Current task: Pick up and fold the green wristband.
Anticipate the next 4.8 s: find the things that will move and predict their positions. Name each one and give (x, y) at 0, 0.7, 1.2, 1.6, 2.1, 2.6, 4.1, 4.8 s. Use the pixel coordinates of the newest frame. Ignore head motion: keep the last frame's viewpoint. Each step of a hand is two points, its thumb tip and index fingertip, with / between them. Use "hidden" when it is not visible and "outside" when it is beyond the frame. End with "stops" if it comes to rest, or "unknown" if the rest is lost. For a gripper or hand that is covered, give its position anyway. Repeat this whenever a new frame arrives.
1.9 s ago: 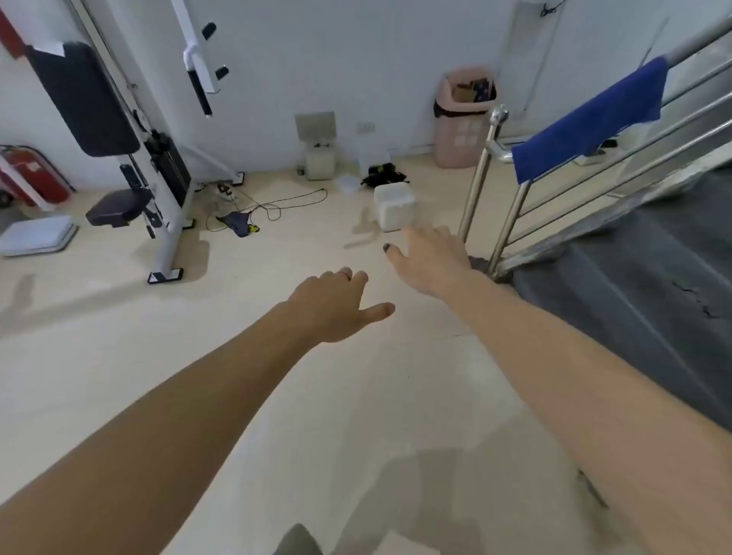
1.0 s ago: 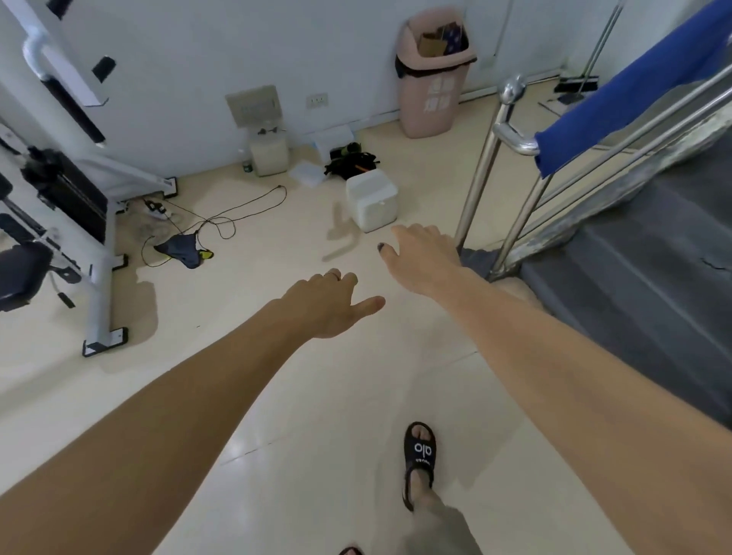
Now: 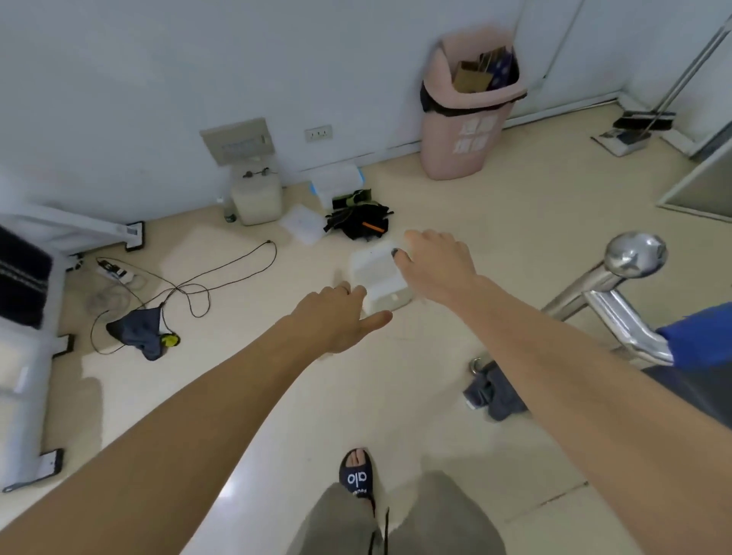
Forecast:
green wrist wrap with black velcro: (361, 196) (361, 196) (361, 196) (361, 196) (361, 196) (361, 191) (359, 161) (363, 166)
left hand: (387, 313)/(358, 299) (396, 135)/(376, 143) (359, 103)/(347, 112) (349, 123)/(341, 132) (351, 179)/(346, 181) (348, 185)/(343, 183) (359, 152)/(360, 150) (350, 195)/(349, 197)
right hand: (402, 248)/(412, 251) (396, 111)/(401, 120) (359, 88)/(364, 94) (351, 120)/(355, 126) (348, 185)/(350, 188) (348, 193)/(350, 198) (356, 145)/(355, 149) (361, 153)/(360, 154)

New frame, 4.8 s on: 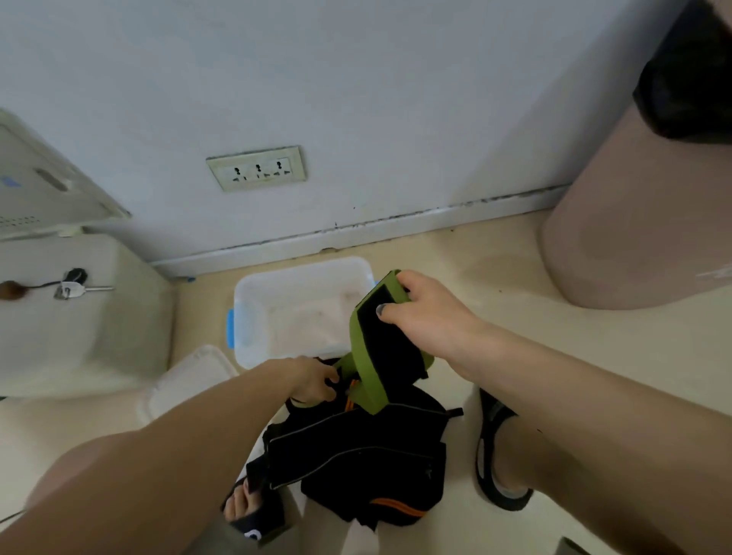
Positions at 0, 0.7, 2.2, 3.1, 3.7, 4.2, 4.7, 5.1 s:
green wrist wrap with black velcro: (387, 341) (416, 314) (385, 374) (406, 383) (351, 425) (382, 352) (352, 418) (370, 441)
green wrist wrap with black velcro: (332, 378) (321, 373) (286, 334) (326, 296) (269, 280) (235, 274) (268, 302) (286, 362)
left hand: (335, 392)/(337, 376) (344, 359)/(340, 348) (250, 406)/(280, 341) (286, 363)/(320, 423) (236, 295)/(255, 283) (195, 306)/(188, 255) (238, 372)/(255, 274) (245, 285)/(261, 266)
right hand: (385, 309)/(381, 306) (412, 274)/(390, 209) (353, 305)/(349, 319) (349, 301)/(377, 322) (257, 350)/(303, 369) (351, 309)/(311, 256) (257, 341)/(310, 364) (255, 405)/(322, 380)

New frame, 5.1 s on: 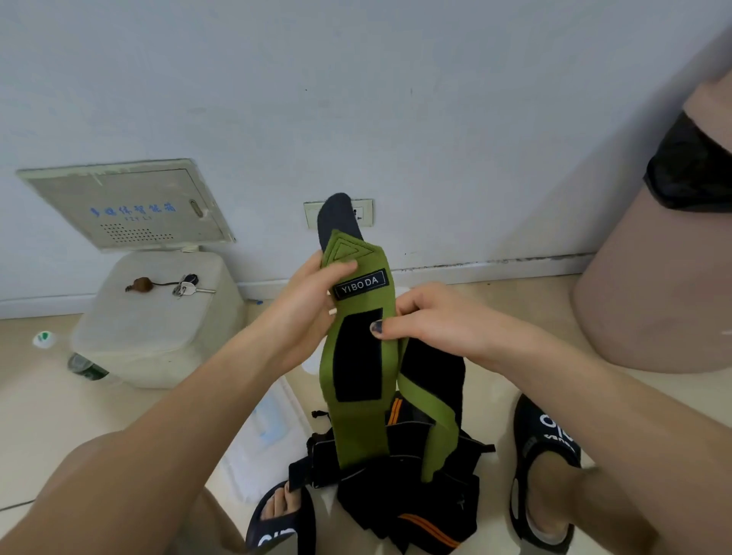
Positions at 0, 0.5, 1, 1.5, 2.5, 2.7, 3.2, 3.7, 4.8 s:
green wrist wrap with black velcro: (432, 383) (449, 322) (414, 317) (397, 326) (387, 335) (383, 337) (382, 337) (380, 341) (374, 332)
green wrist wrap with black velcro: (359, 343) (355, 307) (355, 340) (344, 322) (343, 292) (342, 289) (341, 288) (343, 282) (362, 288)
left hand: (355, 264)/(365, 256) (334, 287)/(351, 257) (344, 286)/(366, 265) (342, 257)/(365, 263) (338, 259)/(349, 238) (328, 256)/(348, 237) (335, 255)/(348, 236) (346, 265)/(348, 238) (352, 262)/(351, 236)
right hand: (365, 330)/(397, 340) (436, 285)/(410, 252) (410, 307)/(382, 245) (394, 331)/(371, 247) (376, 278)/(369, 277) (373, 282)/(365, 280) (373, 285)/(366, 284) (368, 287)/(379, 300) (370, 299)/(368, 289)

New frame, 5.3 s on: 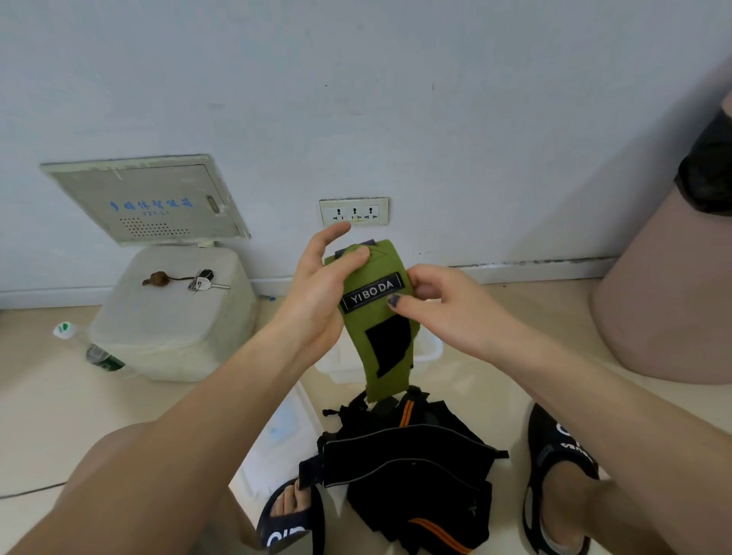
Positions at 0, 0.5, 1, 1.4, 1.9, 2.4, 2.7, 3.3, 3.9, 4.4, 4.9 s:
green wrist wrap with black velcro: (381, 320) (408, 311) (416, 309) (417, 309) (413, 313) (406, 306) (414, 304) (408, 295) (419, 295) (412, 302) (407, 303)
green wrist wrap with black velcro: (381, 311) (408, 313) (412, 311) (407, 312) (404, 318) (400, 313) (406, 311) (402, 304) (409, 304) (407, 307) (405, 309)
left hand: (367, 252)/(357, 225) (396, 286)/(378, 237) (402, 300)/(383, 231) (396, 279)/(373, 223) (386, 269)/(367, 232) (382, 264)/(383, 250) (393, 292)/(395, 256) (380, 256)/(374, 276) (355, 263)/(371, 250) (379, 246)/(365, 253) (387, 259)/(398, 253)
right hand: (391, 295)/(387, 299) (422, 236)/(412, 252) (430, 239)/(422, 248) (419, 250)/(409, 268) (410, 269)/(406, 268) (409, 277)/(409, 252) (418, 273)/(416, 249) (411, 255)/(412, 255) (424, 239)/(420, 248) (413, 244)/(411, 248) (406, 248)/(407, 256)

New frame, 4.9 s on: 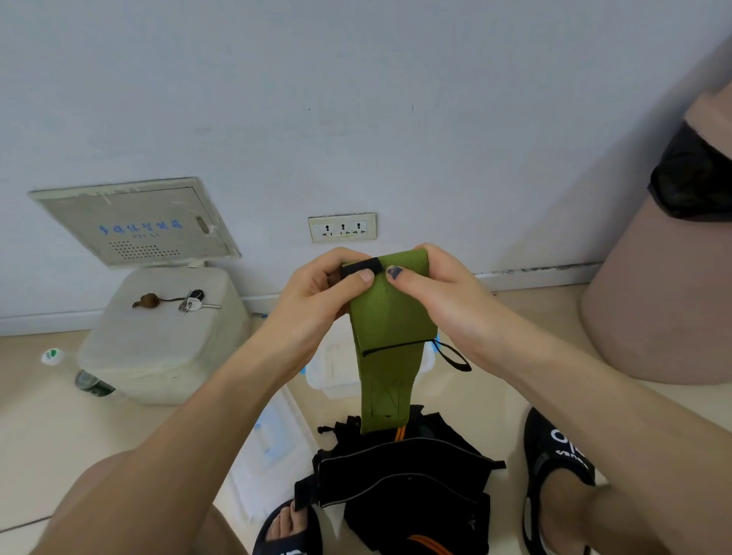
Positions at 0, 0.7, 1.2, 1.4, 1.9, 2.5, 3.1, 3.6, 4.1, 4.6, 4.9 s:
green wrist wrap with black velcro: (391, 318) (389, 319) (385, 322) (383, 323) (388, 323) (389, 323) (379, 315) (387, 317) (375, 309) (375, 307) (382, 307)
green wrist wrap with black velcro: (389, 324) (387, 325) (383, 327) (382, 328) (387, 327) (388, 327) (378, 320) (387, 322) (375, 314) (375, 312) (382, 312)
left hand: (370, 275)/(381, 269) (372, 276)/(386, 268) (370, 273)/(379, 270) (369, 275)/(378, 274) (373, 278)/(378, 262) (365, 275)/(380, 255) (355, 279)/(370, 267) (364, 278)/(377, 257) (353, 275)/(361, 249) (361, 273)/(372, 254) (359, 259)/(370, 253)
right hand: (388, 264)/(389, 272) (381, 256)/(386, 264) (373, 261)/(377, 266) (369, 265)/(374, 269) (378, 282)/(387, 268) (390, 270)/(384, 268) (379, 266)/(374, 264) (384, 279)/(381, 261) (383, 268)/(380, 268) (382, 267)/(380, 267) (380, 277)/(380, 264)

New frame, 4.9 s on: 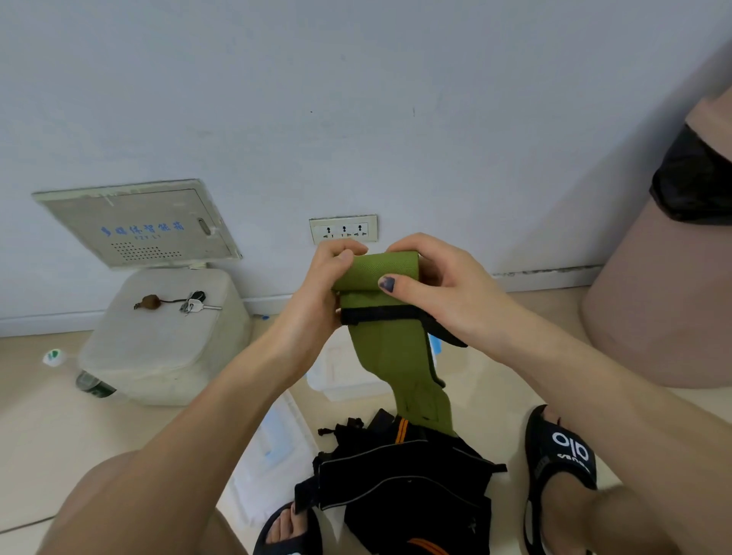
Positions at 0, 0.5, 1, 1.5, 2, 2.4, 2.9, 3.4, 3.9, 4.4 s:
left hand: (360, 261)/(372, 255) (355, 268)/(363, 256) (354, 260)/(363, 245) (357, 262)/(367, 248) (361, 276)/(374, 259) (363, 285)/(376, 267) (362, 291)/(373, 253) (364, 279)/(375, 259) (365, 263)/(378, 248) (369, 267)/(376, 252)
right hand: (381, 279)/(381, 266) (382, 282)/(384, 262) (392, 289)/(392, 286) (379, 291)/(421, 276) (378, 296)/(389, 273) (382, 300)/(384, 264) (391, 277)/(388, 258) (385, 279)/(386, 247) (388, 278)/(382, 248) (384, 273)/(381, 247)

